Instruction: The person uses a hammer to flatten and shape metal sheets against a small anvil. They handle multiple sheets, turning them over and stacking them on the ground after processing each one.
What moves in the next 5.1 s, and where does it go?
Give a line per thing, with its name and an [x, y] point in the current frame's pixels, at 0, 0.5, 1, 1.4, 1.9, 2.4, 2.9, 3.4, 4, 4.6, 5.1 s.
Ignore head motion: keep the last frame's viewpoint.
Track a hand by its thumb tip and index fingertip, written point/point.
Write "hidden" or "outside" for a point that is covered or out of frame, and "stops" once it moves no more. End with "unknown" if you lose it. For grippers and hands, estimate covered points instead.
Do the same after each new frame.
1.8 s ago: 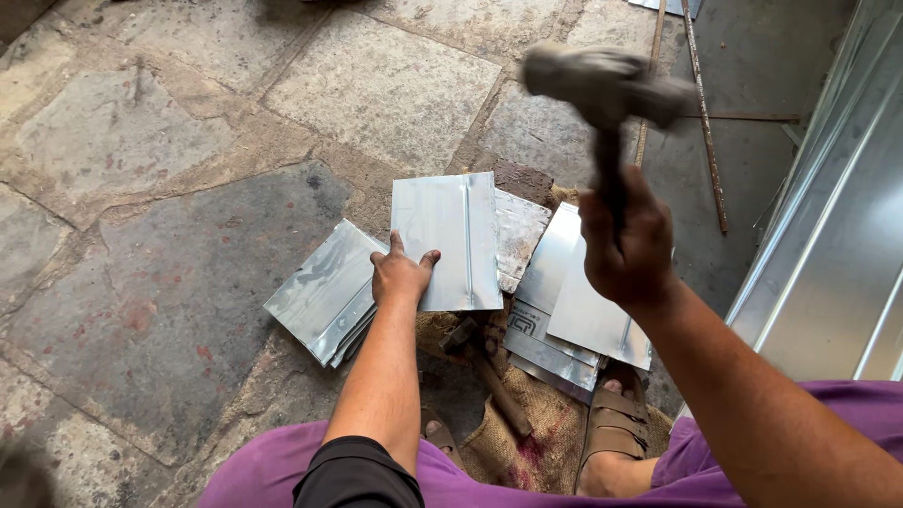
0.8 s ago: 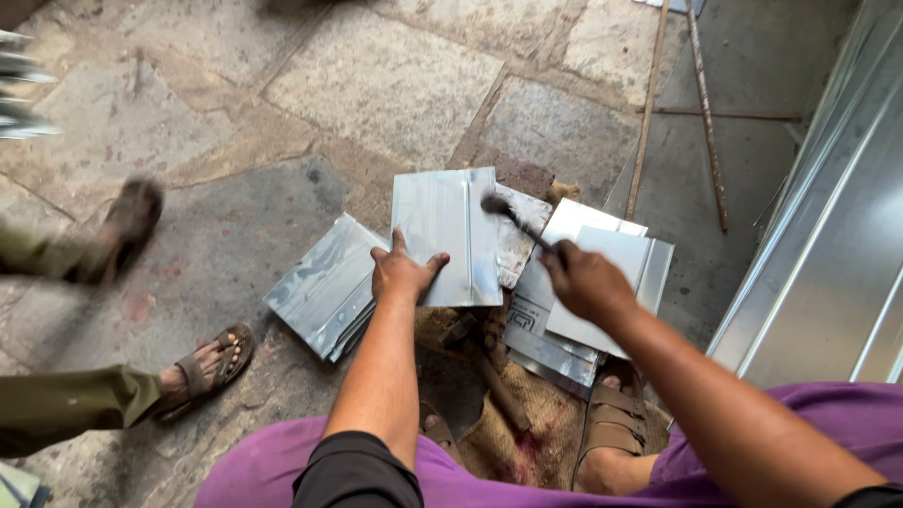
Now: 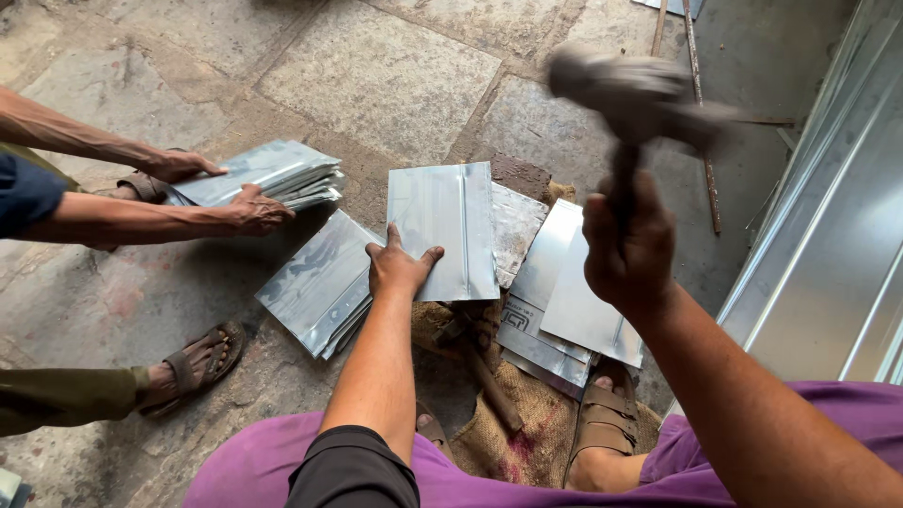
ball-peen hammer: [631, 134] [545, 170] [533, 205] [547, 245] [626, 182] [590, 145] [544, 183] [519, 216] [534, 231] [537, 213] [517, 258]
left hand: [445, 254]/[387, 223] [444, 254]/[386, 227] [440, 251]/[384, 222] [444, 256]/[386, 223] [444, 254]/[386, 223] [439, 254]/[382, 225] [438, 251]/[382, 224] [435, 249]/[378, 224] [435, 246]/[380, 221] [434, 243]/[381, 220] [431, 239]/[377, 218]
right hand: [595, 211]/[599, 211] [560, 225]/[565, 222] [556, 254]/[556, 253] [546, 270]/[548, 268] [586, 232]/[592, 221] [576, 221]/[581, 225] [558, 237]/[561, 239] [540, 265]/[542, 269] [558, 268]/[561, 270] [547, 259]/[550, 262] [538, 288]/[547, 292]

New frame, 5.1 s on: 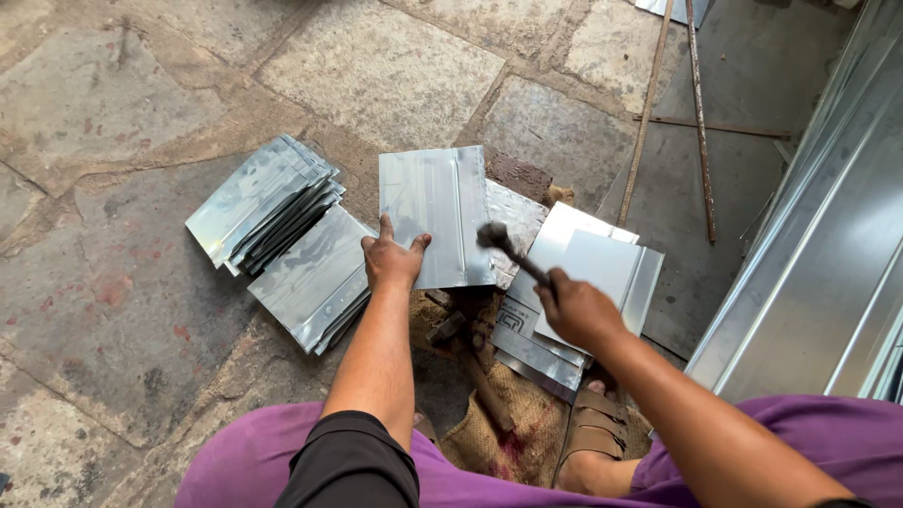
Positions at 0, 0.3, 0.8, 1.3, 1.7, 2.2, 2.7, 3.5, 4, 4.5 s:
ball-peen hammer: [518, 258] [626, 153] [559, 170] [528, 224] [524, 266] [527, 274] [539, 269] [591, 214] [708, 148] [626, 175]
seamed metal sheet: [436, 217] [433, 215] [434, 214] [432, 214] [433, 212] [432, 213] [431, 220] [440, 227] [460, 238] [454, 243]
left hand: [432, 236]/[379, 213] [429, 235]/[375, 215] [431, 238]/[379, 216] [430, 235]/[378, 214] [431, 236]/[378, 214] [431, 235]/[376, 213] [425, 237]/[364, 220] [403, 219]/[399, 218] [410, 228]/[417, 216] [422, 258]/[406, 268]
right hand: [538, 289]/[546, 293] [590, 228]/[595, 226] [569, 237]/[569, 236] [544, 273]/[542, 279] [535, 288]/[542, 292] [542, 297]/[549, 298] [555, 303]/[565, 306] [587, 228]/[581, 246] [704, 164]/[671, 190] [609, 196]/[617, 208]

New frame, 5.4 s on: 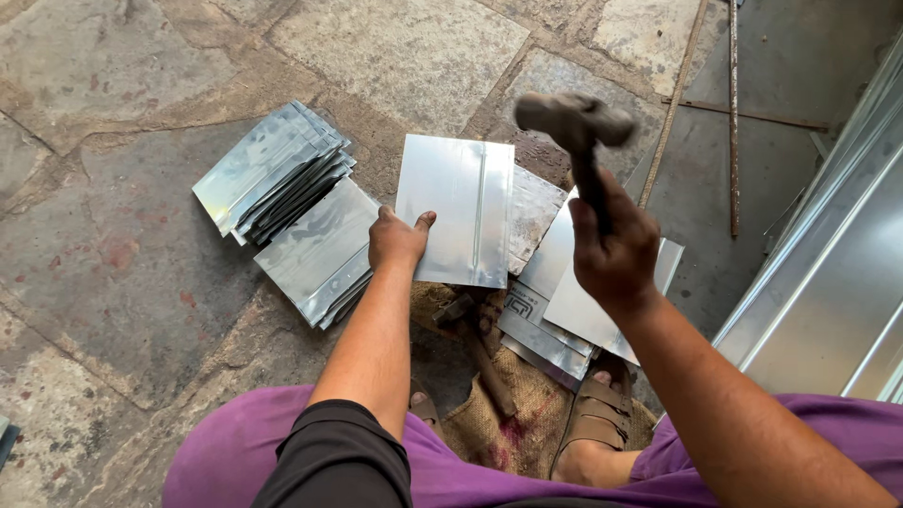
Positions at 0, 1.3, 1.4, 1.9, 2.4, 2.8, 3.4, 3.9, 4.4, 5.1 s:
ball-peen hammer: [584, 158] [558, 187] [590, 131] [557, 143] [575, 171] [756, 118] [618, 129] [602, 97] [577, 116] [636, 71]
seamed metal sheet: [454, 212] [456, 236] [455, 239] [453, 237] [460, 236] [470, 241] [476, 236] [478, 232] [482, 231] [485, 222]
left hand: [435, 215]/[392, 215] [431, 241]/[388, 232] [431, 241]/[390, 233] [430, 239]/[390, 230] [434, 238]/[392, 221] [442, 236]/[406, 208] [446, 229]/[411, 203] [446, 228]/[412, 202] [448, 224]/[414, 200] [451, 220]/[415, 193]
right hand: [577, 210]/[579, 184] [558, 208]/[558, 197] [588, 184]/[589, 163] [568, 195]/[569, 172] [572, 206]/[576, 197] [679, 181]/[661, 183] [598, 196]/[609, 160] [600, 177]/[604, 153] [593, 182]/[599, 155] [622, 175]/[630, 145]

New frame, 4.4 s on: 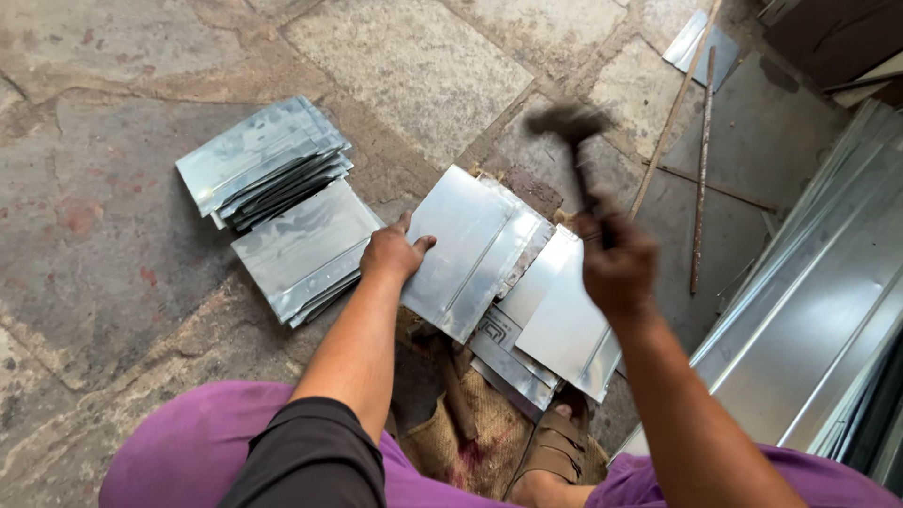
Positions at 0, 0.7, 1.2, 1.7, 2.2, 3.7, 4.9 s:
ball-peen hammer: [578, 159] [638, 129] [573, 166] [539, 217] [523, 252] [631, 133] [613, 144]
seamed metal sheet: [467, 253] [471, 244] [465, 245] [468, 239] [470, 238] [472, 230] [468, 220]
left hand: [436, 240]/[405, 212] [440, 237]/[407, 205] [439, 237]/[404, 202] [442, 234]/[407, 202] [440, 229]/[408, 221] [431, 223]/[405, 220] [428, 219]/[404, 221]
right hand: [585, 220]/[593, 198] [614, 218]/[624, 193] [581, 224]/[597, 200] [548, 259]/[553, 247] [534, 273]/[540, 258] [606, 226]/[624, 197] [602, 229]/[614, 207]

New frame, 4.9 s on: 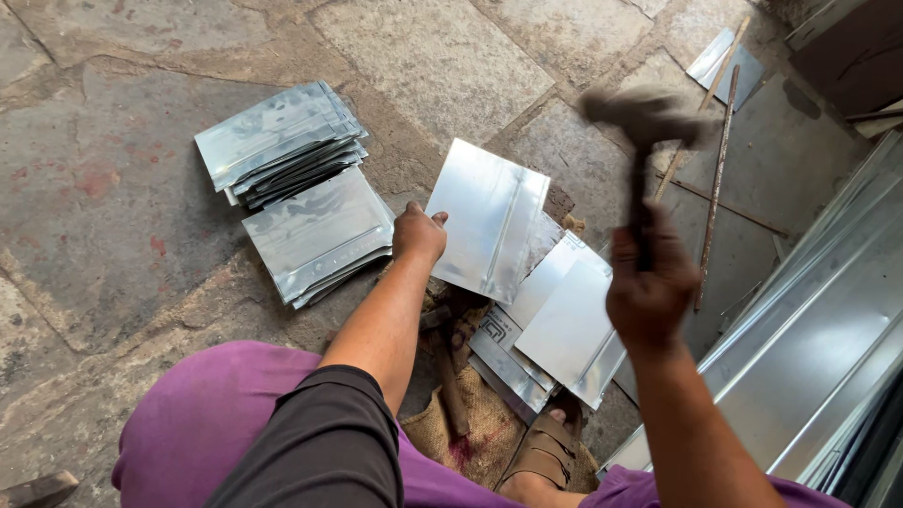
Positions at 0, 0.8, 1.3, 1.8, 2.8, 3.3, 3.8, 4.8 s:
ball-peen hammer: [642, 155] [627, 235] [667, 195] [609, 196] [700, 216] [885, 251] [763, 219] [762, 274]
seamed metal sheet: [484, 220] [483, 211] [484, 212] [480, 208] [488, 211] [482, 251] [476, 271] [490, 220]
left hand: [445, 215]/[420, 215] [445, 211]/[422, 213] [443, 210]/[421, 215] [439, 207]/[420, 214] [452, 201]/[440, 201] [439, 212]/[448, 201] [448, 260]/[431, 264] [455, 218]/[417, 213]
right hand: [623, 239]/[637, 218] [591, 268]/[599, 251] [620, 262]/[633, 235] [595, 266]/[608, 241] [660, 257]/[657, 269] [814, 262]/[791, 282] [712, 251]/[702, 272] [671, 283]/[666, 286]

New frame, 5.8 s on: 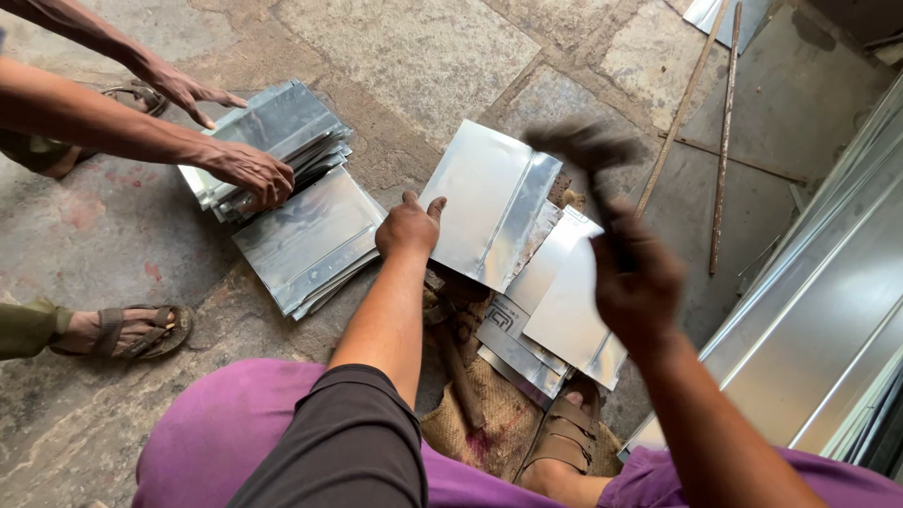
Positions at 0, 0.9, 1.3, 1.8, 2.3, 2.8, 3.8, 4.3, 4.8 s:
ball-peen hammer: [595, 181] [538, 246] [777, 196] [705, 134] [615, 136] [567, 177] [554, 199] [540, 198] [548, 202]
seamed metal sheet: [487, 205] [481, 212] [483, 225] [479, 229] [476, 233] [477, 235] [465, 241] [460, 238] [437, 249]
left hand: [443, 199]/[410, 203] [437, 206]/[406, 209] [437, 213]/[407, 214] [433, 218]/[403, 216] [426, 221]/[398, 220] [425, 225]/[398, 225] [418, 225]/[391, 225] [415, 224]/[386, 226] [383, 232]/[371, 255]
right hand: [600, 242]/[617, 209] [552, 270]/[556, 241] [658, 236]/[676, 223] [644, 213]/[674, 181] [611, 207]/[627, 182] [577, 226]/[585, 203] [565, 234]/[569, 215] [554, 240]/[560, 210] [547, 220]/[555, 208]

